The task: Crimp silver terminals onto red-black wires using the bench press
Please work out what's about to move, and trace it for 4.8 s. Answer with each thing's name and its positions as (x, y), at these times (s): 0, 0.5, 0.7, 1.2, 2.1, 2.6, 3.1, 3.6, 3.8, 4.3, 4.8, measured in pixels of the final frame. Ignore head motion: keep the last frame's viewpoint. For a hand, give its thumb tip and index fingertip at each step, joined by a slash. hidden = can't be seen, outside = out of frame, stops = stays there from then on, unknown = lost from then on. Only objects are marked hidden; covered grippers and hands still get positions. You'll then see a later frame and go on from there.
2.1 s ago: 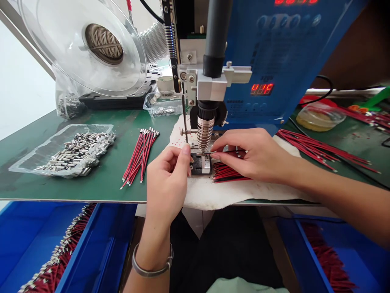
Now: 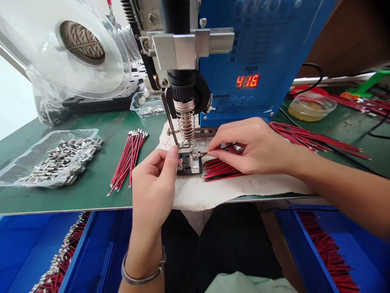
red-black wire: (208, 153) (207, 153) (207, 154) (207, 154) (206, 154) (206, 154) (207, 153) (207, 153) (207, 153) (208, 153) (219, 154)
silver terminal: (187, 153) (187, 152) (187, 152) (187, 152) (187, 152) (187, 152) (187, 152) (187, 152) (187, 152) (193, 155) (195, 153)
left hand: (177, 150)/(178, 169) (175, 149)/(178, 168) (176, 150)/(178, 169) (176, 149)/(178, 168) (175, 150)/(177, 170) (175, 150)/(177, 170) (175, 149)/(178, 170) (175, 150)/(176, 170) (176, 150)/(177, 170) (182, 174)/(192, 194) (219, 174)/(221, 165)

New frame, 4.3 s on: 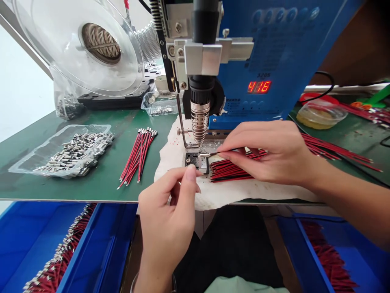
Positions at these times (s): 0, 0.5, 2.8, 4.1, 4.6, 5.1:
red-black wire: (218, 153) (229, 154) hidden hidden hidden hidden
red-black wire: hidden hidden (223, 163) (212, 150) stops
left hand: (192, 172)/(201, 191) (227, 174)/(230, 166) unknown
right hand: (225, 152)/(221, 162) (227, 156)/(225, 161) (225, 162)/(226, 166) (209, 153)/(208, 155) stops

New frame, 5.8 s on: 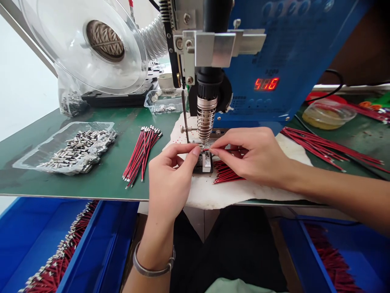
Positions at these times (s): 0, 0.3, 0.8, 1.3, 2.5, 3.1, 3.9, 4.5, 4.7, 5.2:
left hand: (201, 149)/(198, 150) (200, 149)/(198, 150) (200, 149)/(198, 150) (200, 149)/(198, 150) (201, 149)/(199, 152) (198, 146)/(197, 150) (185, 140)/(188, 154) (187, 140)/(189, 157) stops

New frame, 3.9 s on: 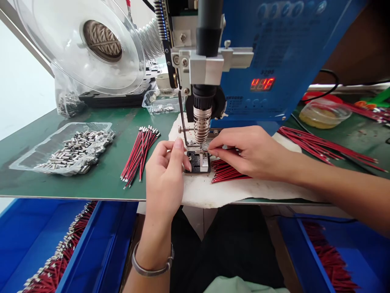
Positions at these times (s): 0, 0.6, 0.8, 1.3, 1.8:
left hand: (182, 140)/(185, 154) (184, 140)/(186, 157) (184, 141)/(186, 159) (185, 140)/(187, 159) (174, 139)/(183, 162)

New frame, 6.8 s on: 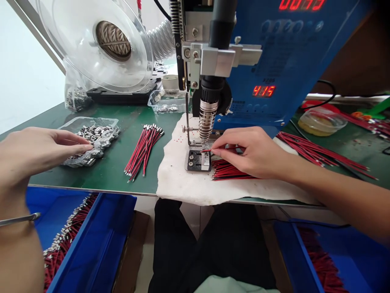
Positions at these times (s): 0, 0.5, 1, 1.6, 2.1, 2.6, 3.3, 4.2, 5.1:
silver terminal: hidden (95, 147) (145, 133) (199, 147) (200, 148) (196, 144) (199, 146) stops
left hand: (91, 147)/(83, 147) (100, 136)/(88, 150) (143, 132)/(135, 127) (198, 146)/(194, 148) (198, 146)/(196, 149) (196, 142)/(194, 143) (199, 147)/(197, 144) (201, 148)/(199, 149) (200, 148)/(198, 149)

